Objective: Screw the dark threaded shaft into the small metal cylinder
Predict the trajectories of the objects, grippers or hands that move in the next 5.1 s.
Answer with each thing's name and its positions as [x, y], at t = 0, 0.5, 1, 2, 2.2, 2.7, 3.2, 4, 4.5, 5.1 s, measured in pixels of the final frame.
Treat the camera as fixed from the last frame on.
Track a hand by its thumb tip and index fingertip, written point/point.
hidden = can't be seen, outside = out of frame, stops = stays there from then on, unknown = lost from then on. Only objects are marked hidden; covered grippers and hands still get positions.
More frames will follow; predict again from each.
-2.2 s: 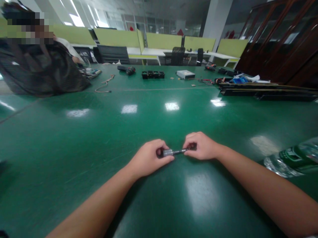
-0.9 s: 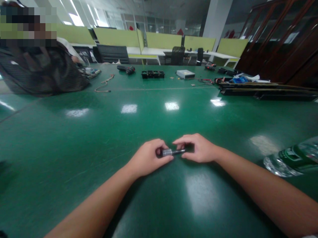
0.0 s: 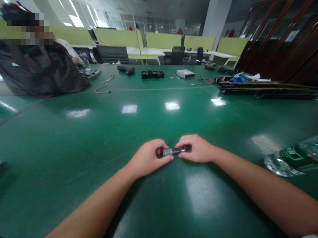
right hand: [179, 156]/[175, 152] [178, 157]/[173, 153] [178, 157]/[174, 153] [179, 157]/[176, 153] [180, 156]/[177, 154] [183, 155]/[182, 153] [185, 153]/[184, 152] [187, 153]/[187, 152] [184, 153]/[176, 146] [182, 152]/[176, 146]

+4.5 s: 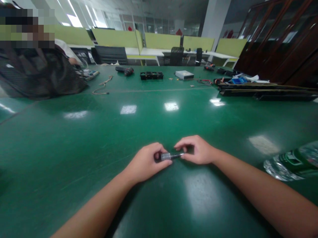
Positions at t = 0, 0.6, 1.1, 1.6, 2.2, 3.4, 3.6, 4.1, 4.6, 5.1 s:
right hand: [183, 158]/[176, 151] [181, 157]/[175, 150] [180, 161]/[175, 152] [177, 161]/[174, 156] [177, 159]/[173, 156] [181, 158]/[177, 158] [180, 160]/[178, 158] [182, 159]/[180, 157] [184, 157]/[184, 156] [186, 156]/[186, 155]

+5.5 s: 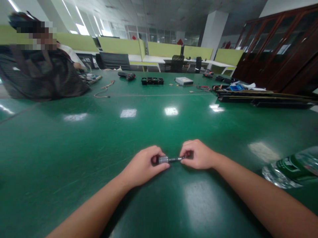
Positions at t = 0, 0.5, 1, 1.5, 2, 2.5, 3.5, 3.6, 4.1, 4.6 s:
right hand: [182, 162]/[181, 160] [181, 163]/[173, 153] [179, 164]/[173, 157] [174, 165]/[170, 160] [174, 164]/[170, 162] [174, 164]/[170, 162] [174, 165]/[172, 162] [175, 164]/[173, 162] [177, 163]/[175, 162] [180, 163]/[179, 161]

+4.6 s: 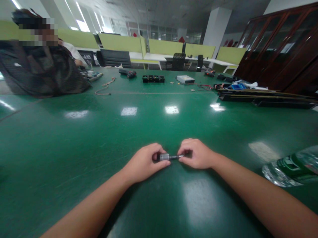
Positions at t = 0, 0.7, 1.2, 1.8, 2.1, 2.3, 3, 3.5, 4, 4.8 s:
right hand: [181, 160]/[179, 159] [184, 159]/[183, 158] [184, 158]/[183, 158] [181, 159]/[174, 152] [180, 160]/[174, 154] [179, 160]/[174, 154] [174, 163]/[171, 160] [175, 163]/[172, 161] [175, 164]/[173, 161] [177, 162]/[175, 161]

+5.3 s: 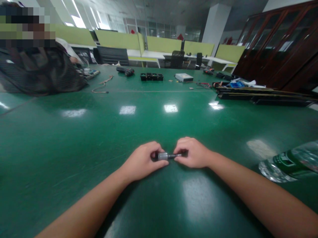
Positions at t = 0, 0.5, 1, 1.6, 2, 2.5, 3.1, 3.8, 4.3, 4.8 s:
right hand: [176, 159]/[176, 158] [179, 158]/[179, 157] [181, 157]/[181, 156] [184, 155]/[184, 154] [180, 158]/[176, 155] [178, 161]/[171, 153] [175, 161]/[171, 156] [172, 161]/[170, 158] [174, 160]/[171, 158] [176, 160]/[173, 158]

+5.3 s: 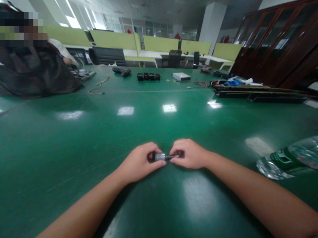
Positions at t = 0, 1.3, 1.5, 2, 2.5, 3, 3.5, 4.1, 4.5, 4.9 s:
right hand: [172, 161]/[172, 159] [177, 160]/[177, 158] [178, 160]/[178, 158] [182, 155]/[182, 155] [182, 156]/[182, 156] [182, 157]/[182, 156] [177, 162]/[166, 150] [175, 163]/[164, 151] [169, 162]/[167, 160] [168, 163]/[167, 160]

